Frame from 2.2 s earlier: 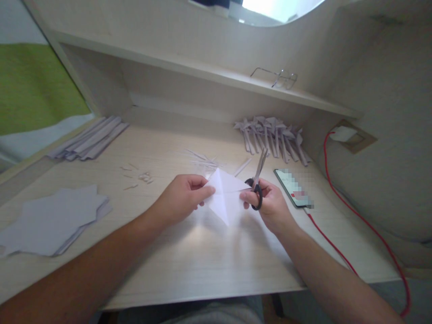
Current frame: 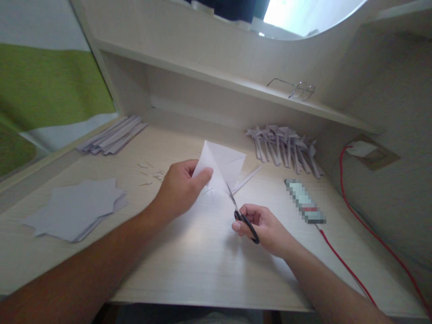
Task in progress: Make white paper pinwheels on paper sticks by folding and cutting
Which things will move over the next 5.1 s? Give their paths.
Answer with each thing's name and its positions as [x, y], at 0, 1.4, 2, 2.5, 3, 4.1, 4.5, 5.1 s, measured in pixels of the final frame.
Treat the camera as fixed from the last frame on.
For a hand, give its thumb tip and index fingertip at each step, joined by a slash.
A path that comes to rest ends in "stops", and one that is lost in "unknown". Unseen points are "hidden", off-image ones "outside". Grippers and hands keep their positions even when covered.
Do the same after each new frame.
creased white paper square: [219, 168] [225, 173] [225, 173] [225, 173] [225, 173] [240, 202] [239, 206] [220, 159]
black-handled scissors: [240, 213] [240, 210] [240, 209] [241, 209] [241, 208] [271, 192] [271, 189] [246, 211]
left hand: [212, 170]/[202, 185] [218, 176]/[209, 190] [219, 177]/[210, 189] [219, 177]/[211, 190] [219, 176]/[210, 190] [239, 199]/[234, 185] [233, 205]/[228, 215] [214, 167]/[205, 180]
right hand: [229, 228]/[240, 227] [230, 221]/[244, 227] [231, 221]/[244, 226] [231, 220]/[244, 225] [231, 221]/[244, 224] [249, 209]/[252, 198] [252, 203]/[257, 197] [238, 228]/[244, 224]

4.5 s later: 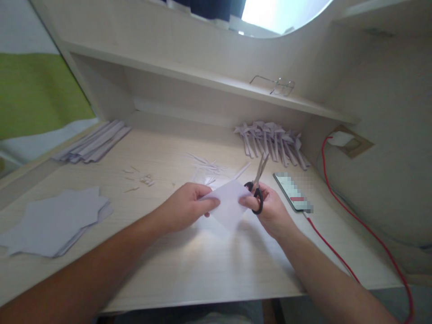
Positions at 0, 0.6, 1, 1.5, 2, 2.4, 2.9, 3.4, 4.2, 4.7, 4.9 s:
creased white paper square: [227, 203] [203, 159] [207, 163] [206, 163] [206, 164] [211, 169] [212, 169] [212, 171] [213, 172] [221, 175] [230, 197]
black-handled scissors: [257, 184] [233, 207] [233, 207] [233, 207] [233, 206] [232, 205] [231, 205] [231, 206] [232, 206] [253, 185] [253, 189]
left hand: [221, 202]/[216, 213] [198, 167]/[191, 181] [203, 171]/[194, 186] [202, 170]/[193, 186] [202, 170]/[194, 185] [205, 175]/[196, 190] [206, 176]/[197, 191] [208, 177]/[198, 192] [209, 178]/[198, 192] [217, 182]/[209, 196] [229, 199]/[227, 199]
right hand: [239, 199]/[245, 193] [225, 225]/[232, 220] [224, 224]/[232, 219] [223, 222]/[233, 219] [223, 222]/[237, 220] [222, 220]/[236, 219] [222, 219]/[236, 219] [221, 221]/[235, 220] [222, 218]/[237, 219] [231, 199]/[236, 193] [234, 203]/[240, 195]

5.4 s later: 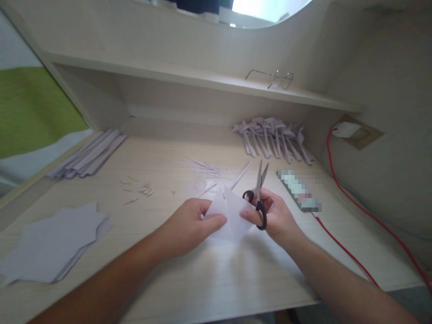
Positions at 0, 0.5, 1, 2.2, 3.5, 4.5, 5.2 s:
creased white paper square: [228, 214] [203, 178] [202, 175] [203, 175] [208, 182] stops
black-handled scissors: [258, 193] [243, 204] [231, 222] [230, 220] stops
left hand: [227, 220]/[221, 232] [199, 183]/[195, 197] [201, 182]/[196, 193] [201, 182]/[194, 194] [207, 188]/[203, 198] stops
right hand: [239, 215]/[247, 204] [231, 218]/[238, 216] [221, 246]/[230, 236] [220, 244]/[233, 234] [220, 236]/[237, 233] stops

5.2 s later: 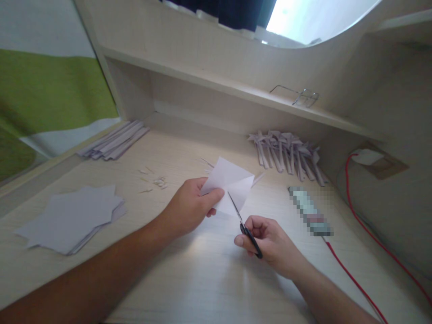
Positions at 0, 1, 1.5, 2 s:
creased white paper square: [227, 185] [237, 197] [230, 219] [209, 177]
black-handled scissors: [243, 224] [273, 201] [257, 201] [253, 221]
left hand: [224, 192]/[218, 202] [247, 212]/[244, 213] [229, 227]/[228, 224] [213, 178]/[207, 180]
right hand: [231, 243]/[247, 241] [249, 213]/[256, 209] [244, 226]/[253, 213] [252, 236]/[260, 232]

